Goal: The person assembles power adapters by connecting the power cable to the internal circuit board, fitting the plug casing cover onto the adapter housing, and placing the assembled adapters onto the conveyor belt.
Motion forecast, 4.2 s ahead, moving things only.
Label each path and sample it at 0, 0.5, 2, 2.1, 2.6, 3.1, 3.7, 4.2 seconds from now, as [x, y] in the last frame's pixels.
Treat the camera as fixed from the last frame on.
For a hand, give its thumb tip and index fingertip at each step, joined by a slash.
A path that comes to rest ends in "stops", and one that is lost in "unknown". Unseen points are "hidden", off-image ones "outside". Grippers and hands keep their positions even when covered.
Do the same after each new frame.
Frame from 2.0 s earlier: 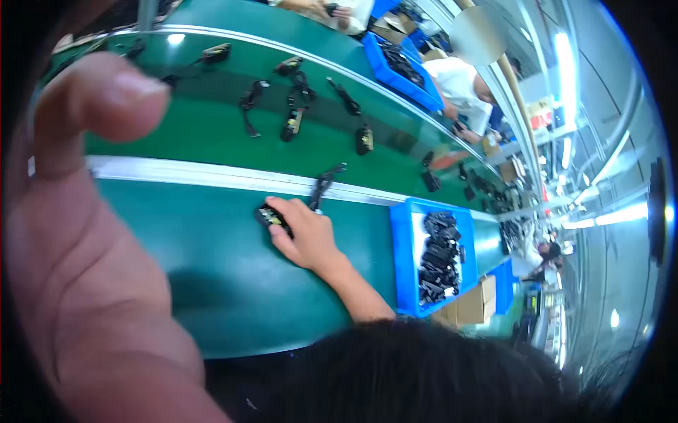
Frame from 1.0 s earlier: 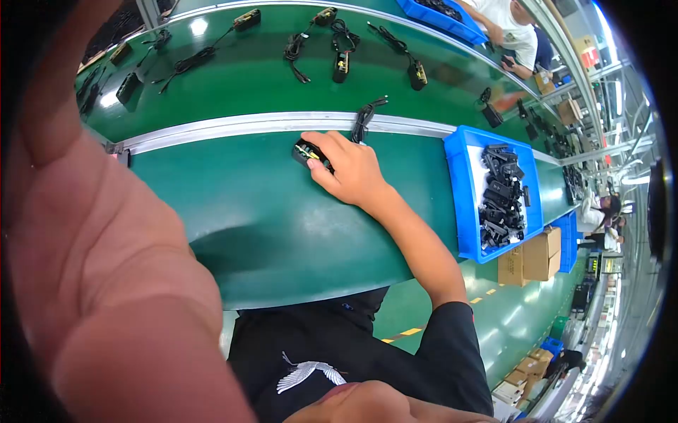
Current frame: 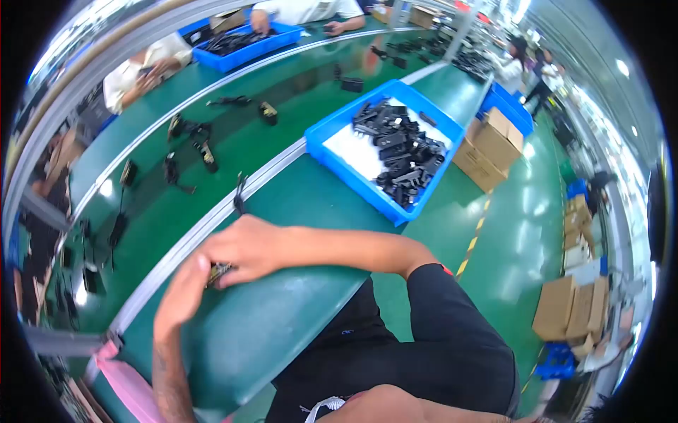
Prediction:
black power adapter with cable: [219, 273] [211, 274] [225, 292] [225, 293] [219, 296] [216, 289] [209, 291] [189, 294]
left hand: [205, 258]/[213, 246] [218, 272]/[221, 267] [224, 292]/[237, 294] [224, 292]/[237, 298] [225, 296]/[219, 284] [229, 289]/[220, 280] [224, 287]/[209, 276] [208, 287]/[191, 278]
right hand: [228, 287]/[205, 264] [230, 258]/[227, 251] [233, 287]/[230, 282] [234, 287]/[230, 283] [233, 288]/[230, 285] [255, 255]/[251, 250] [386, 157]/[382, 150] [221, 226]/[221, 225]

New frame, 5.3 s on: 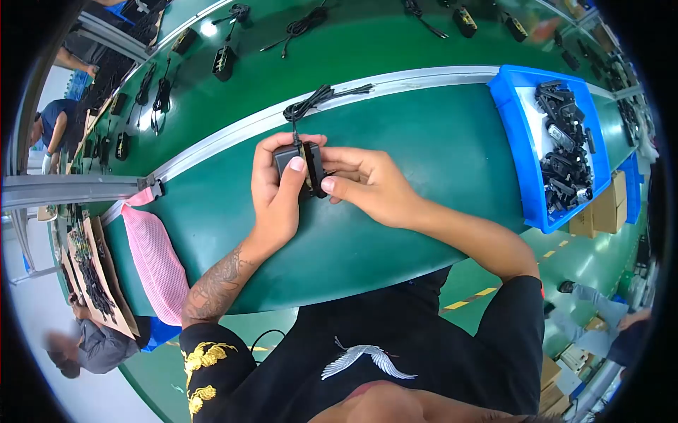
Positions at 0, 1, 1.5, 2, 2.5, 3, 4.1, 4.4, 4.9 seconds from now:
black power adapter with cable: [293, 167] [292, 178] [286, 214] [285, 213] [283, 202] [306, 190] [278, 4] [273, 54] [290, 54]
black plug casing cover: [317, 169] [311, 180] [307, 208] [306, 205] [303, 197] [323, 197] [279, 1] [274, 50] [296, 54]
left hand: [298, 158]/[297, 136] [297, 172]/[291, 144] [318, 224]/[279, 189] [321, 219]/[280, 189] [314, 201]/[282, 177] [321, 203]/[320, 167] [301, 166]/[303, 153] [308, 166]/[310, 157] [315, 156]/[322, 147]
right hand: [323, 181]/[309, 154] [320, 196]/[307, 160] [318, 225]/[308, 191] [314, 226]/[306, 191] [313, 222]/[300, 189] [314, 234]/[309, 182] [250, 15]/[280, 8] [256, 67]/[280, 41] [312, 30]/[311, 7]

